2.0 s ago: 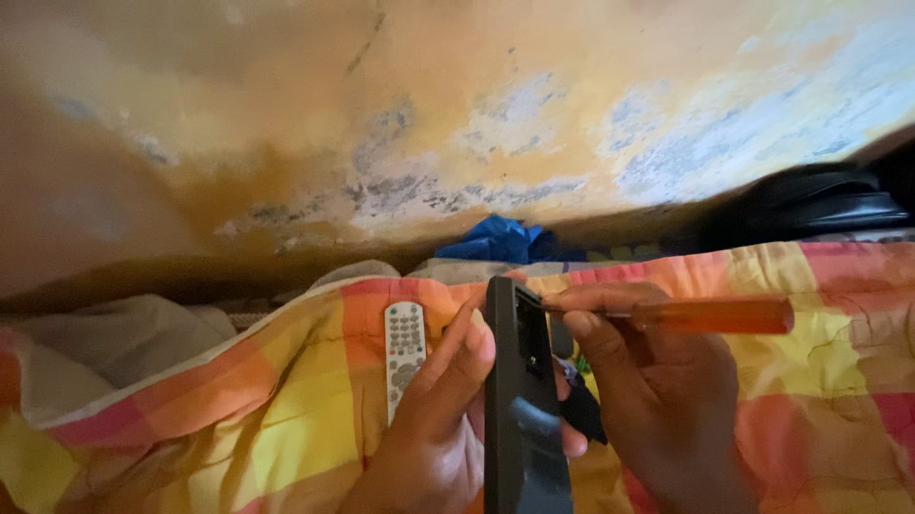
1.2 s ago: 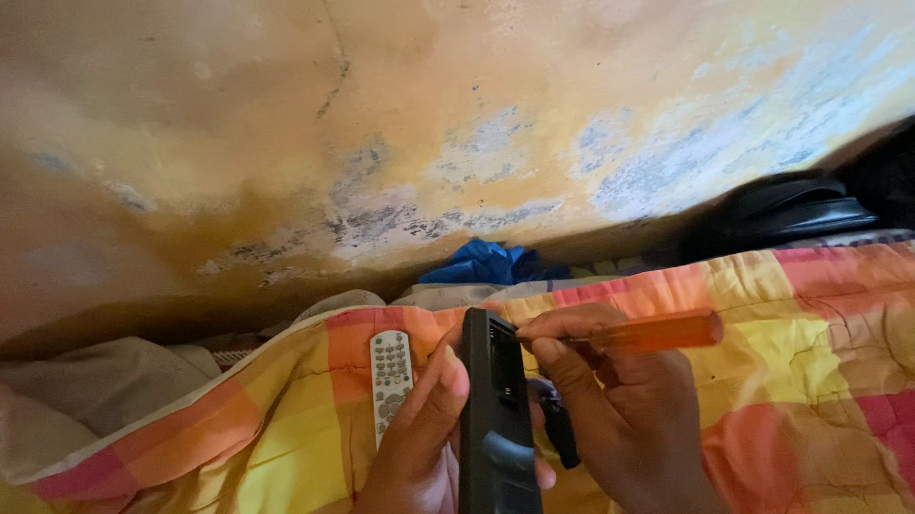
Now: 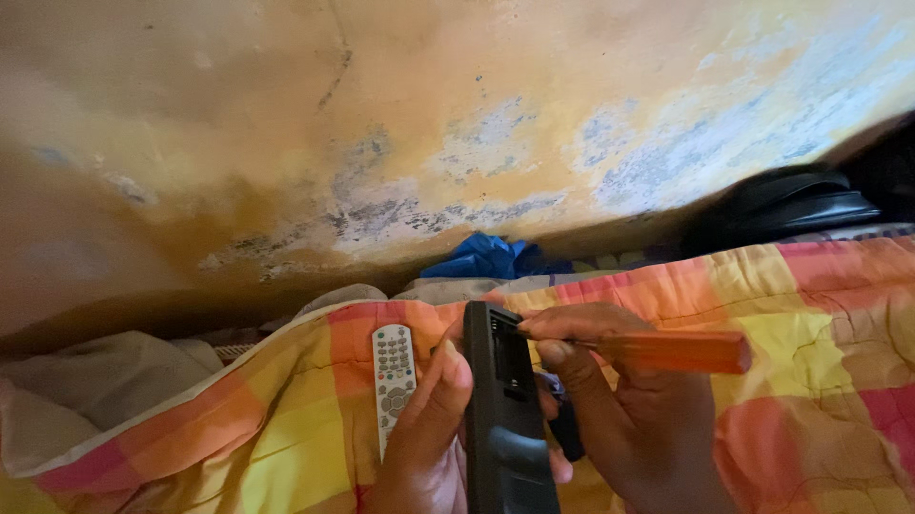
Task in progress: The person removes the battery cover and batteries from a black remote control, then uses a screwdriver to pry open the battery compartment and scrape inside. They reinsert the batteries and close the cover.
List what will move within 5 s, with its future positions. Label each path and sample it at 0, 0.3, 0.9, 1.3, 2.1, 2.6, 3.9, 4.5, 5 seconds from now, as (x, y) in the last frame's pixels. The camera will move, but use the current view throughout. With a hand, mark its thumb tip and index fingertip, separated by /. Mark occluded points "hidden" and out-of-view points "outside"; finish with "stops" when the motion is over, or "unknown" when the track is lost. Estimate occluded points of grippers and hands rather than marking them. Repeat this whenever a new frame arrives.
black remote control with open battery compartment: (508, 421) (510, 420) (517, 420) (518, 421) (507, 421) (495, 427) (493, 420) (475, 414) (456, 374)
orange-handled screwdriver: (633, 347) (641, 358) (642, 353) (632, 349) (651, 327) (632, 302) (620, 304) (660, 285) (460, 343)
left hand: (450, 351)/(494, 296) (447, 359)/(495, 302) (455, 360)/(494, 298) (453, 356)/(493, 300) (452, 343)/(518, 308) (454, 341)/(518, 339) (454, 338)/(531, 351) (440, 335)/(509, 345) (409, 329)/(475, 301)
right hand: (556, 349)/(541, 334) (561, 344)/(551, 324) (561, 346)/(548, 329) (552, 347)/(537, 330) (574, 331)/(564, 316) (566, 332)/(563, 325) (560, 337)/(558, 325) (586, 313)/(577, 307) (513, 391)/(537, 406)

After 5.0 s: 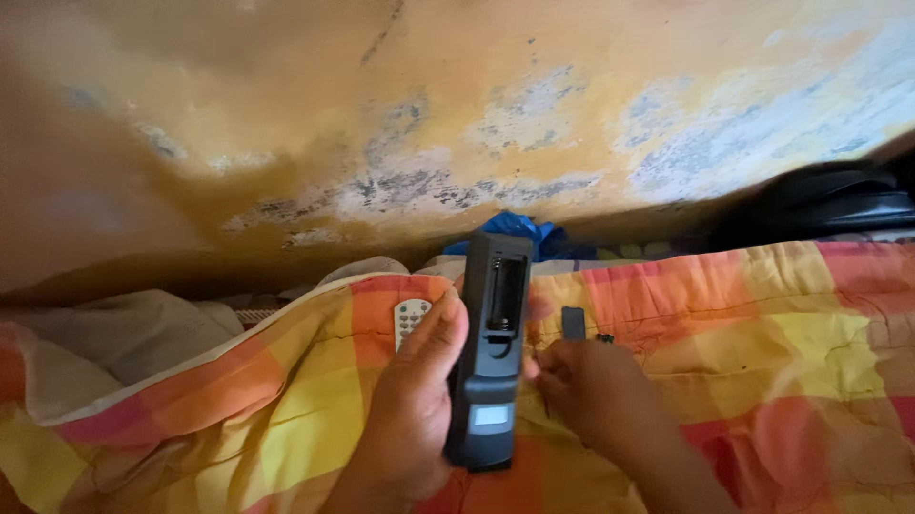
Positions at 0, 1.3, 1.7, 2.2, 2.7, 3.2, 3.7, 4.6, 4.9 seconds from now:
black remote control with open battery compartment: (490, 351) (512, 338) (549, 364) (548, 369) (569, 375) (561, 378) (530, 359) (522, 354) (522, 366)
small dark cloth: hidden (587, 361) (589, 379) (591, 370) (622, 348) (616, 344) (584, 359) (584, 405) (595, 404)
left hand: (446, 302)/(510, 279) (469, 311)/(523, 277) (525, 341)/(564, 295) (528, 341)/(555, 295) (541, 356)/(571, 309) (541, 345)/(562, 294) (500, 333)/(527, 287) (497, 331)/(532, 287) (491, 332)/(536, 321)
right hand: (532, 375)/(555, 391) (592, 317)/(587, 292) (583, 303)/(600, 283) (572, 310)/(591, 292) (601, 303)/(619, 290) (589, 305)/(609, 299) (553, 339)/(561, 309) (563, 361)/(556, 335) (559, 366)/(543, 340)

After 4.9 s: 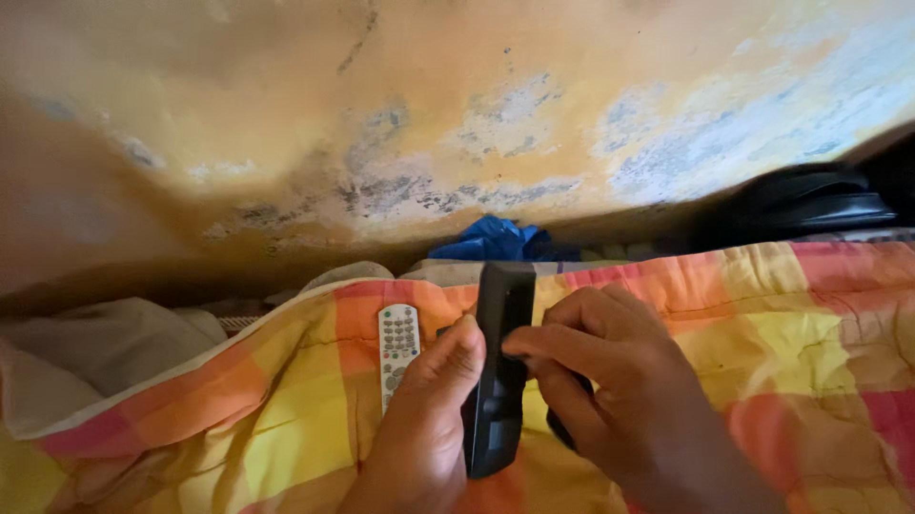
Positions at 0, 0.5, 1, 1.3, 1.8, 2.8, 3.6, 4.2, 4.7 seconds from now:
black remote control with open battery compartment: (499, 371) (516, 384) (518, 384) (514, 382) (492, 370) (539, 401) (491, 381) (483, 398) (450, 343)
small dark cloth: (566, 407) (571, 356) (574, 345) (566, 356) (576, 377) (584, 342) (586, 347) (587, 350) (568, 378)
left hand: (467, 339)/(512, 327) (492, 340)/(535, 311) (490, 341)/(519, 311) (489, 338)/(516, 308) (464, 329)/(505, 303) (513, 349)/(544, 313) (465, 332)/(506, 320) (470, 331)/(512, 334) (461, 350)/(474, 282)
right hand: (533, 370)/(517, 345) (539, 340)/(546, 314) (544, 324)/(551, 298) (535, 345)/(533, 314) (535, 358)/(523, 334) (549, 324)/(562, 308) (535, 359)/(525, 347) (546, 330)/(544, 316) (543, 310)/(541, 307)

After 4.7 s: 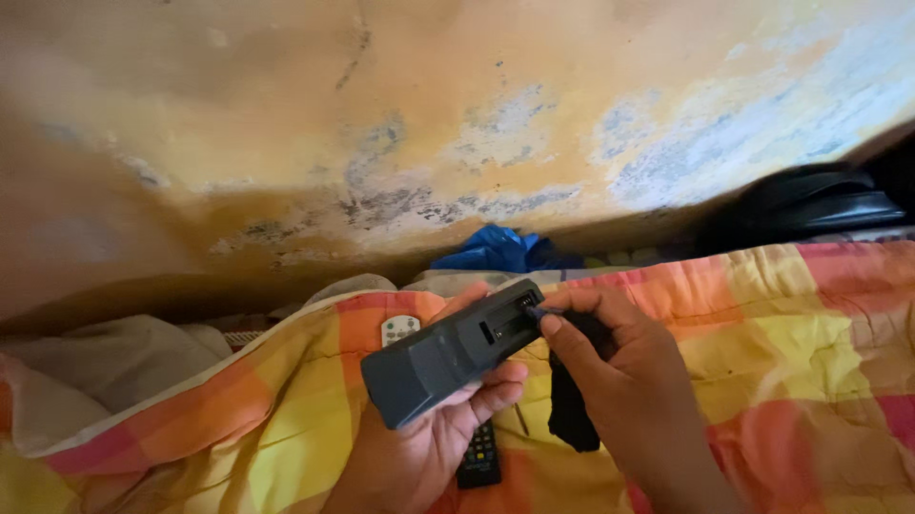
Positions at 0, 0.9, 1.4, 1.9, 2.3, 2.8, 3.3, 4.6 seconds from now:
black remote control with open battery compartment: (455, 351) (478, 331) (467, 323) (458, 315) (461, 317) (506, 334) (500, 325) (545, 382)
small dark cloth: (575, 385) (552, 385) (555, 392) (545, 401) (561, 436) (617, 410) (615, 427) (618, 441)
left hand: (465, 359)/(478, 289) (479, 364)/(519, 364) (460, 360)/(509, 356) (448, 343)/(493, 359) (444, 340)/(484, 369) (485, 344)/(521, 377) (498, 340)/(527, 354) (546, 398)/(497, 327)
right hand: (548, 317)/(546, 313) (524, 367)/(533, 343) (519, 380)/(526, 356) (515, 380)/(515, 359) (539, 397)/(519, 394) (603, 368)/(590, 364) (573, 377)/(577, 357) (583, 367)/(590, 334)

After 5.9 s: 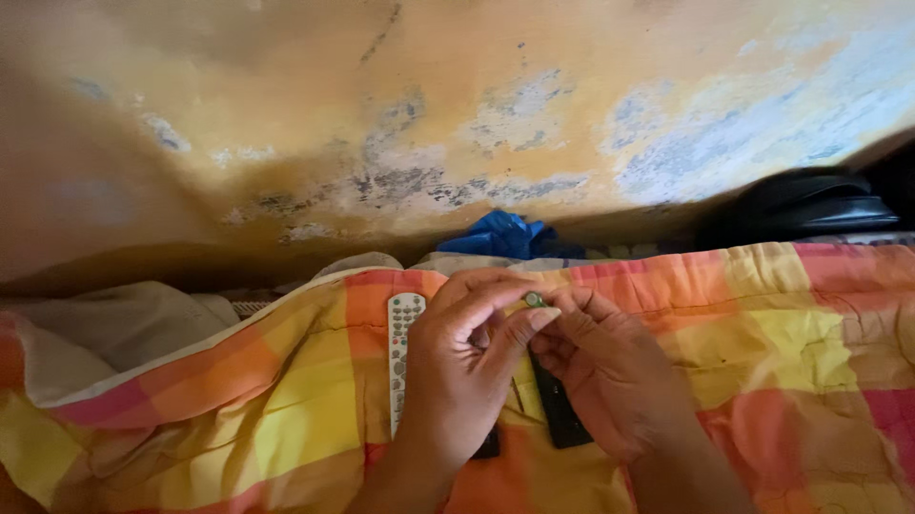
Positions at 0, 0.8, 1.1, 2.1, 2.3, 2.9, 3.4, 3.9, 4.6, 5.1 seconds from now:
orange-handled screwdriver: (516, 395) (544, 329) (554, 305) (551, 310) (551, 310) (565, 312) (558, 325) (565, 319) (560, 326) (557, 319)
green battery: (535, 301) (511, 297) (516, 299) (521, 315) (522, 315) (522, 319) (524, 317) (520, 321) stops
left hand: (544, 314)/(538, 287) (518, 304)/(503, 275) (517, 307)/(509, 277) (511, 317)/(519, 296) (511, 320)/(519, 299) (513, 322)/(521, 301) (514, 324)/(517, 299) (515, 327)/(514, 302) stops
right hand: (573, 300)/(555, 303) (530, 356)/(530, 357) (580, 314)/(555, 304) (586, 329)/(585, 319) (583, 330)/(586, 319) (599, 335)/(597, 325) (600, 339)/(598, 324) (604, 341)/(599, 325) (602, 339)/(595, 326) (598, 338)/(592, 328)

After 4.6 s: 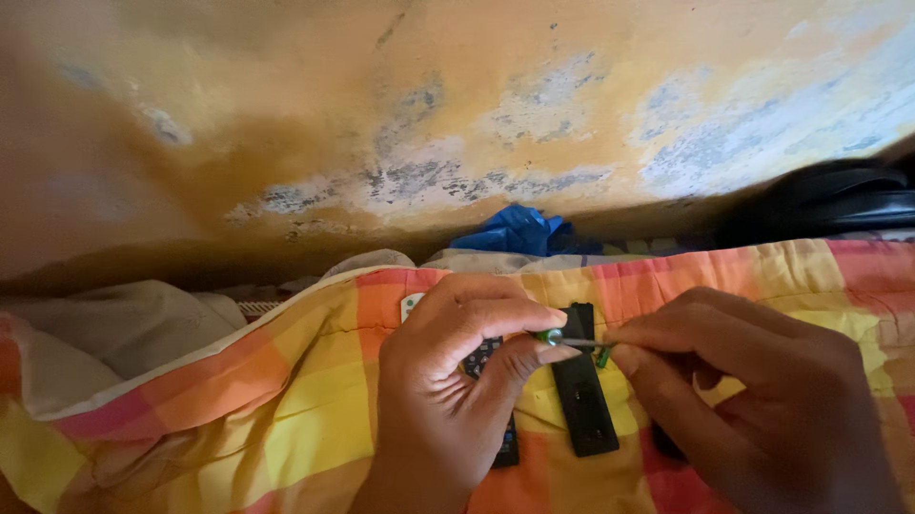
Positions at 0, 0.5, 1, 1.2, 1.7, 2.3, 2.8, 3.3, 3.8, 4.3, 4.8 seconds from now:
orange-handled screwdriver: (599, 344) (596, 336) (587, 350) (586, 349) (591, 347) (598, 336) (580, 358) (598, 339) (605, 347) (620, 344) (619, 351)
green battery: (550, 336) (544, 335) (555, 337) (559, 337) (558, 345) (559, 347) (564, 347) (560, 346) (568, 353) stops
left hand: (551, 342)/(549, 316) (547, 336)/(541, 314) (550, 344)/(552, 319) (549, 348)/(556, 322) (555, 354)/(554, 328) (547, 356)/(558, 333) (551, 357)/(562, 331) (552, 355)/(563, 330) (559, 356)/(571, 335) (553, 361)/(566, 342) (559, 361)/(563, 338)
right hand: (635, 354)/(627, 338) (631, 352)/(623, 340) (620, 358)/(620, 345) (618, 357)/(619, 343) (625, 358)/(622, 342) (631, 346)/(636, 325) (607, 360)/(606, 346) (631, 347)/(633, 336) (638, 360)/(635, 335) (655, 352)/(655, 337) (659, 364)/(659, 344)

